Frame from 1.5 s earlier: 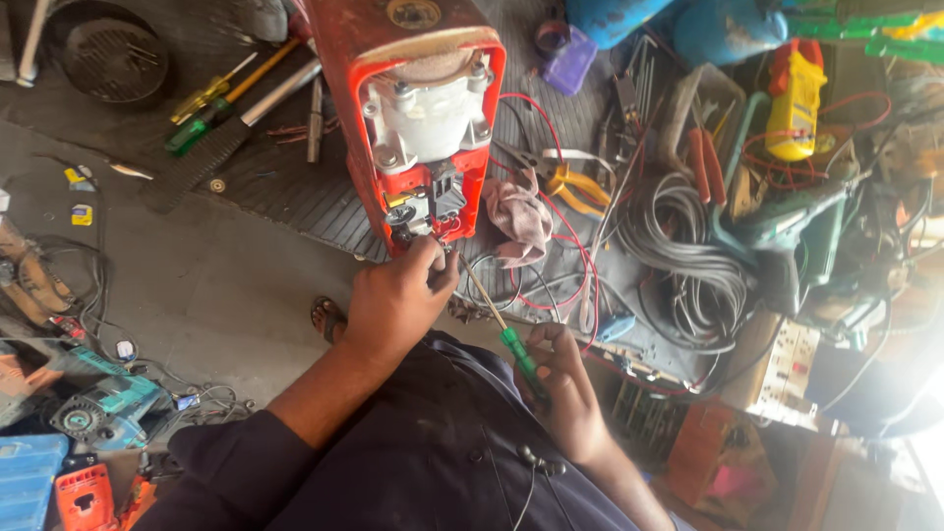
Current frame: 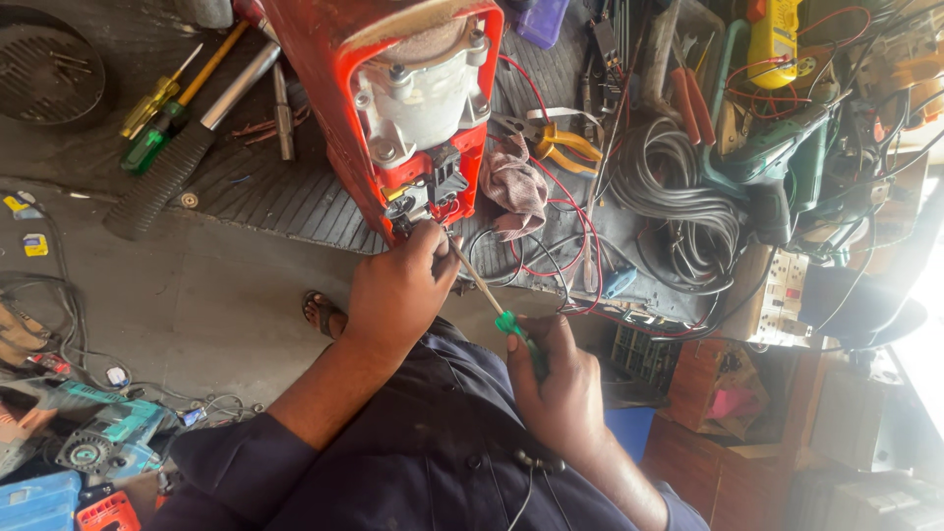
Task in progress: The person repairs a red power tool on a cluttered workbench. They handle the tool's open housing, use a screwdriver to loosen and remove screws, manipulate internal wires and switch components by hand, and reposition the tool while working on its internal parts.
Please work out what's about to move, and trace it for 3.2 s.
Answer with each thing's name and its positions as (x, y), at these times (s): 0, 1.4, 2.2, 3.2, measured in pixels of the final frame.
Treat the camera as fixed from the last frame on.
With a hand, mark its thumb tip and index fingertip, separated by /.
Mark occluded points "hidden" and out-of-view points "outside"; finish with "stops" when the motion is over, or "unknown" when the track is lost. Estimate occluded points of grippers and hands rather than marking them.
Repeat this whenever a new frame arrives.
left hand: (465, 244)/(438, 249) (498, 257)/(506, 276) (486, 253)/(494, 267) (475, 245)/(486, 261)
right hand: (513, 340)/(526, 323) (512, 334)/(508, 335) (505, 340)/(523, 323) (506, 328)/(517, 320)

